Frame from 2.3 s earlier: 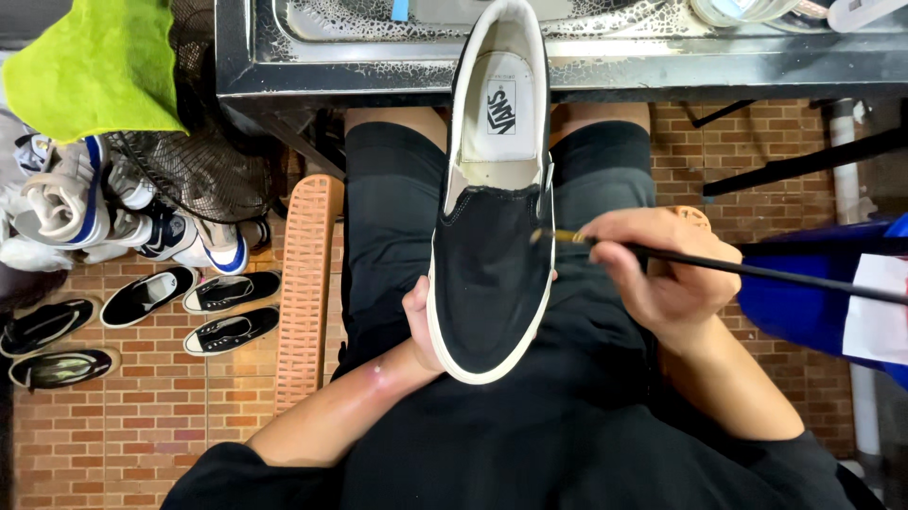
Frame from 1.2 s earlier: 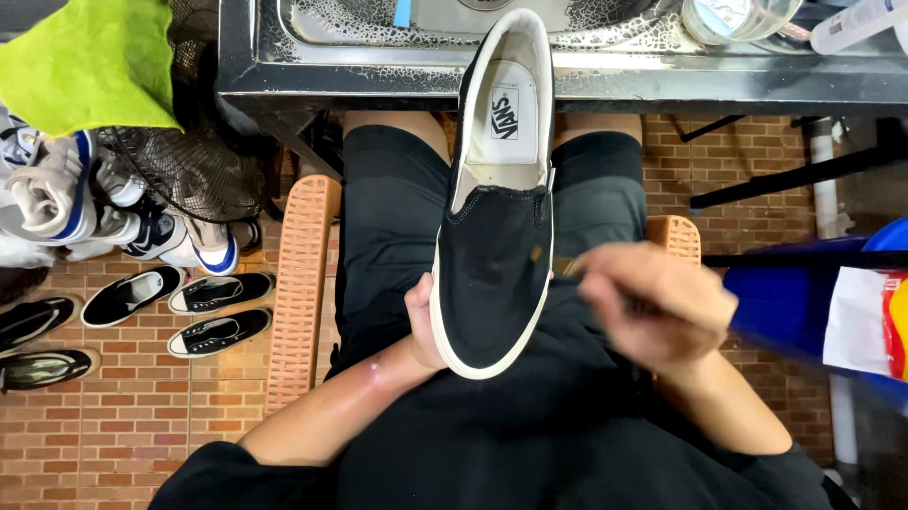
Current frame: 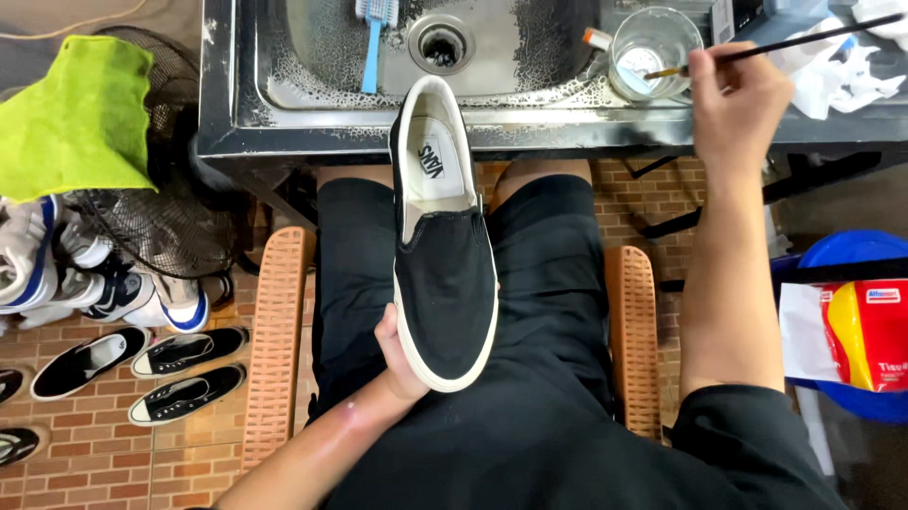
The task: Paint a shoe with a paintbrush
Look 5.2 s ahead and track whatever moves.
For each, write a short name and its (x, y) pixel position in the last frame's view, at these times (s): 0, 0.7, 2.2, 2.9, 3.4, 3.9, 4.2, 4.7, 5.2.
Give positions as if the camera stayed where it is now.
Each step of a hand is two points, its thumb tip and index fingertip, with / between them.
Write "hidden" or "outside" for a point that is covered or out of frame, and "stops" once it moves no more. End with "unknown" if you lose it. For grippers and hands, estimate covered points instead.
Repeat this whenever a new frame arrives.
long black paintbrush: (777, 47) (721, 148) (615, 262) (614, 342) (763, 111) (757, 42) (737, 80) (610, 312) (613, 293)
right hand: (699, 51)/(698, 61) (684, 126)/(678, 138) (511, 268)/(514, 267) (499, 323)/(501, 315) (697, 89)/(680, 101) (683, 50)/(680, 64) (693, 69)/(693, 82) (510, 315)/(512, 310) (510, 296)/(510, 290)

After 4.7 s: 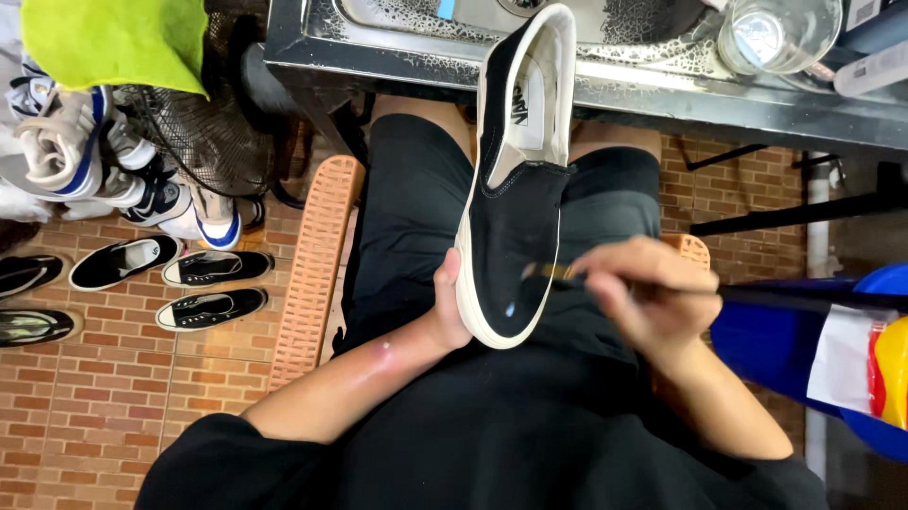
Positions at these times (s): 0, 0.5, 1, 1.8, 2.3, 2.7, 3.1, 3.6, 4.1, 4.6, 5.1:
black Vans slip-on shoe: (516, 181) (515, 178) (509, 180) (508, 179) (509, 178) (513, 179) (515, 186) (529, 162) (528, 176) (528, 182) (527, 184)
long black paintbrush: (702, 292) (710, 272) (717, 234) (703, 291) (686, 322) (892, 133) outside (887, 38) (690, 300) (650, 316) (633, 345)
left hand: (450, 245)/(515, 231) (452, 249)/(515, 235) (438, 246)/(503, 230) (437, 244)/(502, 229) (437, 245)/(504, 231) (445, 252)/(498, 217) (450, 252)/(506, 224) (446, 217)/(501, 198) (466, 211)/(520, 203) (465, 214)/(523, 204) (462, 218)/(522, 206)
right hand: (585, 277)/(585, 273) (589, 258)/(586, 252) (605, 205)/(604, 206) (573, 280)/(576, 277) (563, 308)/(566, 306) (869, 97)/(826, 107) (822, 10)/(820, 26) (877, 15)/(871, 23) (638, 273)/(633, 264) (587, 299)/(581, 295) (575, 334)/(567, 322)

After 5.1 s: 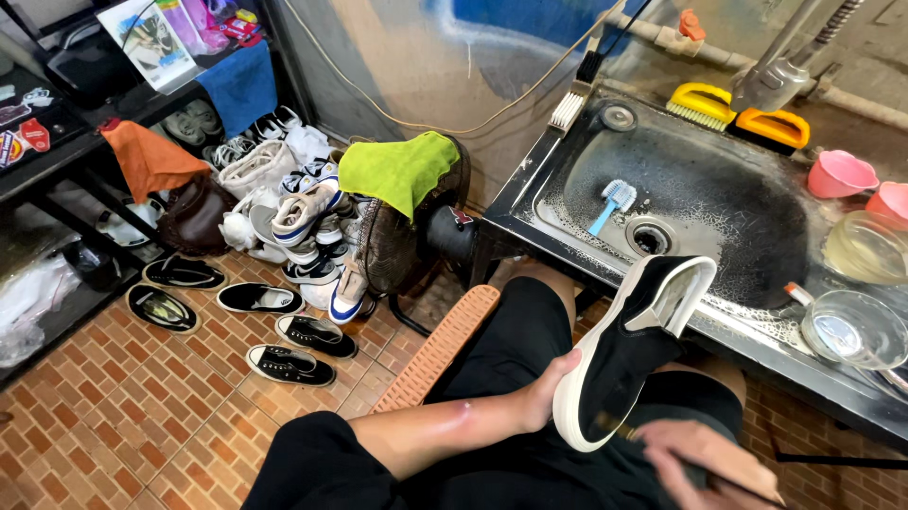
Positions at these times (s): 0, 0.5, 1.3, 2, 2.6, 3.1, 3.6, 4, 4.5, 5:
black Vans slip-on shoe: (630, 350) (630, 351) (628, 351) (625, 350) (624, 351) (622, 351) (621, 352) (622, 349) (619, 319) (621, 327)
long black paintbrush: (698, 466) (699, 470) (701, 473) (714, 473) (726, 467) (767, 431) (770, 435) (904, 412) outside outside
left hand: (576, 351)/(618, 368) (574, 351)/(619, 359) (572, 351)/(616, 356) (570, 353)/(612, 358) (569, 357)/(610, 358) (567, 358)/(609, 363) (567, 358)/(608, 361) (567, 352)/(612, 358) (563, 329)/(601, 337) (556, 327)/(601, 342)
right hand: (654, 442)/(649, 431) (643, 446)/(639, 437) (641, 452)/(637, 441) (652, 437)/(651, 428) (657, 439)/(650, 429) (692, 392)/(684, 388) (694, 394)/(687, 389) (887, 398)/(872, 390) outside (879, 333)/(888, 333)

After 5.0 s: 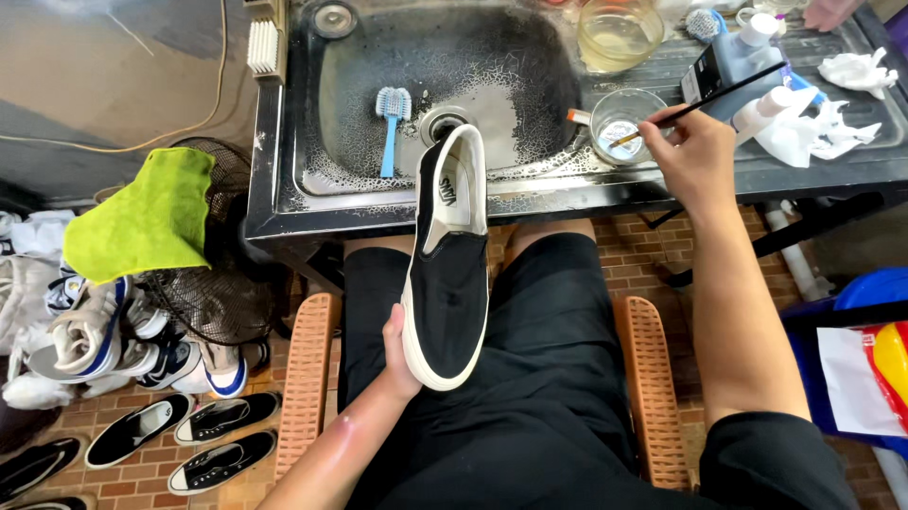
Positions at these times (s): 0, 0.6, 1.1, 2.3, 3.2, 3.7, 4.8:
long black paintbrush: (698, 105) (626, 285) (554, 348) (547, 346) (556, 365) (545, 322) (538, 347)
left hand: (390, 301)/(441, 283) (400, 301)/(453, 287) (402, 306)/(458, 306) stops
right hand: (642, 126)/(648, 122) (557, 281)/(571, 279) (471, 362)/(471, 359) (458, 360)/(457, 357) (466, 371)/(463, 368) (460, 325)/(456, 320) (464, 368)/(457, 364)

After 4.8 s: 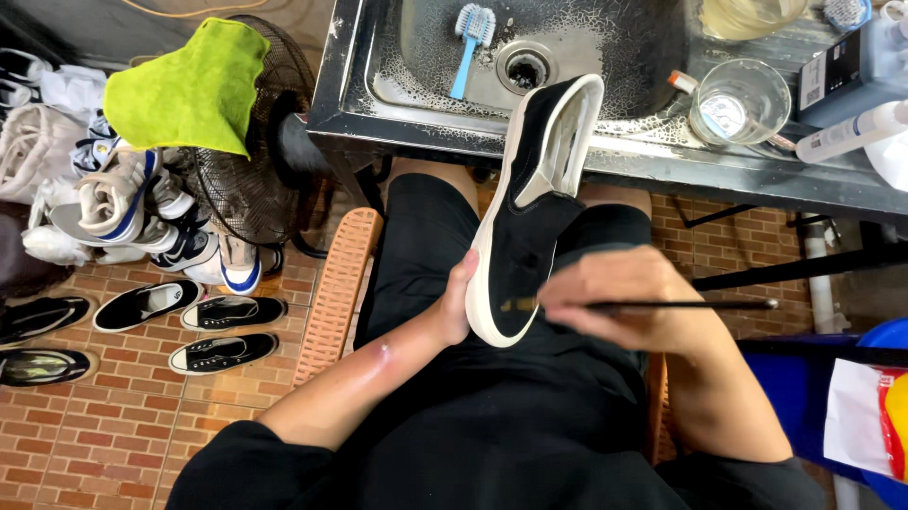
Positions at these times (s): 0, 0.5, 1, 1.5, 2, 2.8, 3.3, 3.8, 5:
black Vans slip-on shoe: (529, 210) (534, 213) (544, 226) (543, 225) (548, 226) (547, 228) (546, 227) (548, 228) (529, 220)
long black paintbrush: (641, 305) (815, 254) (846, 114) (854, 138) (699, 290) (683, 312) (692, 303) (664, 323) (899, 161)
left hand: (471, 236)/(527, 248) (485, 260)/(529, 246) (501, 269)/(540, 261) (500, 268)/(539, 258) (509, 267)/(531, 236) (506, 268)/(527, 235) (505, 268)/(529, 236) (504, 273)/(525, 245) (460, 273)/(489, 244)
right hand: (548, 309)/(543, 304) (738, 207)/(731, 201) (776, 113)/(774, 116) (789, 118)/(782, 120) (591, 262)/(591, 262) (582, 269)/(582, 270) (569, 283)/(570, 283) (556, 310)/(562, 309) (858, 125)/(841, 126)

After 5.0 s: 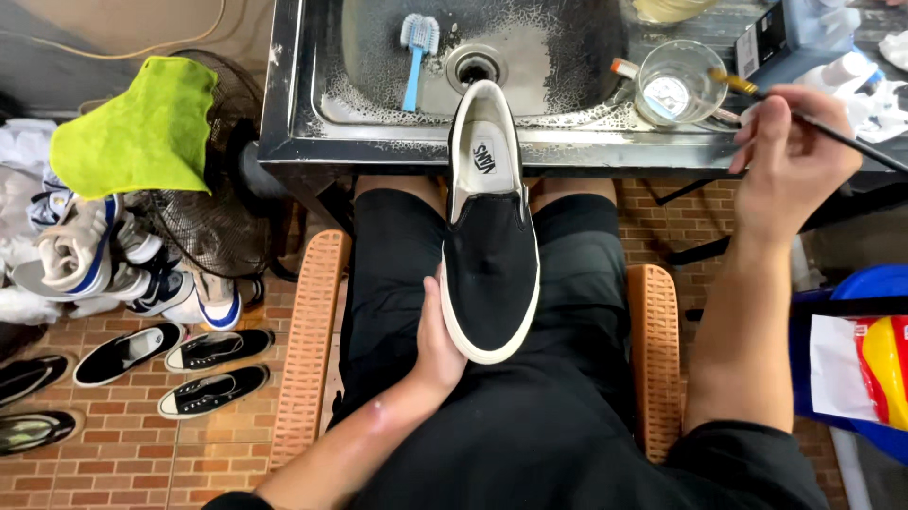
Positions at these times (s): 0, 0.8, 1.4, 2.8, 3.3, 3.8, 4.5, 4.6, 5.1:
black Vans slip-on shoe: (488, 224) (503, 237) (500, 229) stops
long black paintbrush: (820, 127) (778, 96) (663, 267) (662, 246) (660, 243) (779, 167) (763, 85) (772, 107) (677, 268)
left hand: (426, 286)/(453, 251) (463, 317)/(461, 268) (464, 318)/(460, 270) (461, 316)/(457, 265) (461, 314)/(456, 262) (462, 313)/(458, 260) (460, 301)/(450, 250) (464, 301)/(452, 249) (470, 307)/(453, 250)
right hand: (778, 97)/(765, 99) (726, 100)/(723, 97) (559, 247)/(555, 240) (572, 228)/(569, 225) (563, 235)/(559, 229) (711, 140)/(694, 148) (708, 89)/(706, 94) (714, 97)/(707, 110) (566, 248)/(570, 238)

